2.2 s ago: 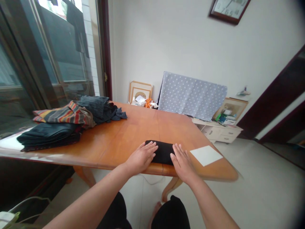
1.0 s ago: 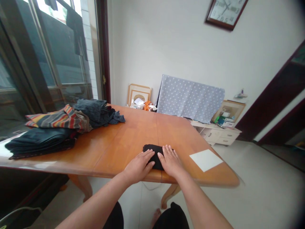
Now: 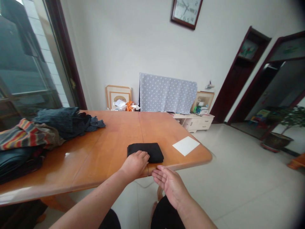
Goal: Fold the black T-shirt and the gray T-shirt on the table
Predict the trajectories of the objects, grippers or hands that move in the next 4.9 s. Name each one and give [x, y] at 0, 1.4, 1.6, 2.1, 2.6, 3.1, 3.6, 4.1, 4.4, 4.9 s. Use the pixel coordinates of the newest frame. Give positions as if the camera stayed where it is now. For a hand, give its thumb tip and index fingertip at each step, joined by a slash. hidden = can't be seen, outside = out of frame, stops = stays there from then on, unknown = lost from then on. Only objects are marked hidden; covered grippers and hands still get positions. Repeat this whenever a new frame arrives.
black T-shirt: [146, 151] [170, 123] [168, 118] [167, 121] stops
left hand: [149, 164]/[151, 160] [139, 137]/[138, 140] [139, 138]/[139, 140] [141, 138]/[140, 141] [141, 139]/[141, 141] [141, 139]/[141, 141] [141, 139]/[141, 141] [140, 139]/[140, 141] [138, 138]/[139, 141] [136, 138]/[136, 139]
right hand: [162, 166]/[158, 168] [175, 123]/[175, 123] [173, 118]/[173, 118] [171, 121]/[170, 123] [175, 121]/[175, 120] [170, 121]/[171, 120] [166, 123]/[170, 121] [147, 130]/[149, 127] [140, 127]/[138, 129] [137, 134]/[140, 139]

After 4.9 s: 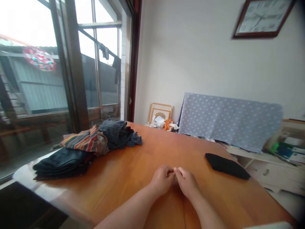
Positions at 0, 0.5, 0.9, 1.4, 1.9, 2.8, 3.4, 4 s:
gray T-shirt: [116, 134] [116, 134] [116, 134] [116, 134] [116, 134] [117, 130] [119, 133] [155, 184]
left hand: [174, 175]/[175, 176] [167, 169]/[168, 168] [155, 160]/[155, 160] [116, 151]/[116, 147] [107, 157]/[102, 152] [124, 145]/[119, 137] [139, 146]/[132, 136] [160, 162]/[162, 162]
right hand: [176, 170]/[180, 179] [177, 172]/[182, 182] [177, 172]/[184, 181] [177, 173]/[183, 182] [177, 173]/[183, 182] [177, 172]/[183, 181] [177, 171]/[183, 181] [185, 166]/[184, 173]

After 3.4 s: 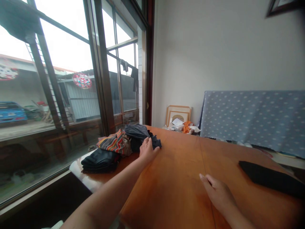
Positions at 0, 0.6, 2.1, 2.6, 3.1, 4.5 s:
gray T-shirt: [139, 135] [177, 189] [155, 160] [150, 160] stops
left hand: [158, 149]/[152, 139] [181, 166]/[184, 166] [155, 152]/[154, 152] [196, 164]/[192, 164] [187, 179]/[190, 180] [202, 176]/[202, 179]
right hand: [201, 178]/[210, 189] [211, 172]/[211, 181] [221, 172]/[219, 173] [218, 172]/[214, 174] [193, 177]/[188, 170] unknown

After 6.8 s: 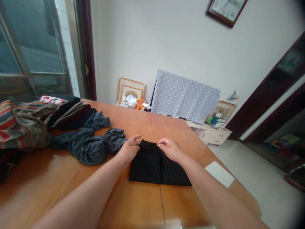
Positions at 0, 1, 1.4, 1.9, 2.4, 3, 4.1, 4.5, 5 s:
left hand: [141, 151]/[142, 136] [142, 153]/[141, 141] [139, 149]/[141, 137] [150, 160]/[151, 153] [152, 164]/[154, 156] [156, 172]/[155, 157] [155, 173]/[155, 157] [156, 174]/[157, 156] [156, 177]/[158, 157]
right hand: [160, 146]/[158, 145] [149, 139]/[150, 143] [163, 136]/[162, 139] [169, 156]/[169, 158] [165, 159]/[170, 160] [171, 159]/[172, 159] [166, 151]/[167, 156] [165, 156]/[162, 151] [165, 158]/[163, 151]

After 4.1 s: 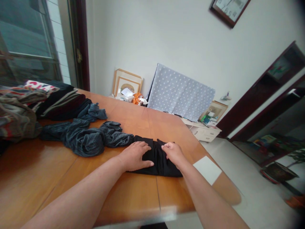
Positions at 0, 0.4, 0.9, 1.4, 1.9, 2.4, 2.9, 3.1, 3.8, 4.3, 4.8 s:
black T-shirt: [157, 158] [156, 158] [156, 157] [158, 158] [158, 158] [143, 156] [143, 156] [143, 155] [153, 160] [154, 158] [157, 157]
left hand: [152, 165]/[152, 150] [153, 166]/[154, 149] [153, 169]/[155, 151] [153, 163]/[154, 152] [152, 166]/[155, 157] [134, 130]/[137, 135] [134, 134]/[135, 138] [135, 135]/[135, 139] [136, 136]/[135, 139] [142, 146]/[146, 144] [154, 165]/[158, 164]
right hand: [163, 145]/[164, 150] [161, 150]/[158, 145] [161, 152]/[159, 146] [181, 154]/[184, 161] [175, 153]/[178, 155] [148, 146]/[151, 147] [149, 143]/[150, 148] [154, 150]/[159, 161] [166, 157]/[162, 153] [177, 157]/[176, 155] [180, 165]/[180, 164]

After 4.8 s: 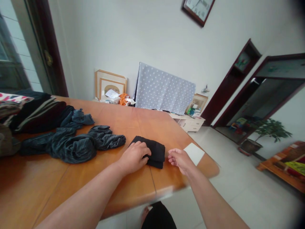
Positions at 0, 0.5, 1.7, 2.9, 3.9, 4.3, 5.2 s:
black T-shirt: [149, 151] [149, 151] [148, 151] [146, 152] [142, 152] [140, 151] [145, 151]
left hand: [147, 158]/[150, 157] [145, 157]/[149, 156] [144, 162]/[148, 162] [126, 134]/[127, 131] [153, 136]/[143, 140] [145, 131]/[140, 134] [153, 152]/[149, 141]
right hand: [170, 154]/[170, 154] [165, 149]/[166, 151] [163, 148]/[165, 149] [156, 158]/[160, 147] [157, 158]/[160, 147] unknown

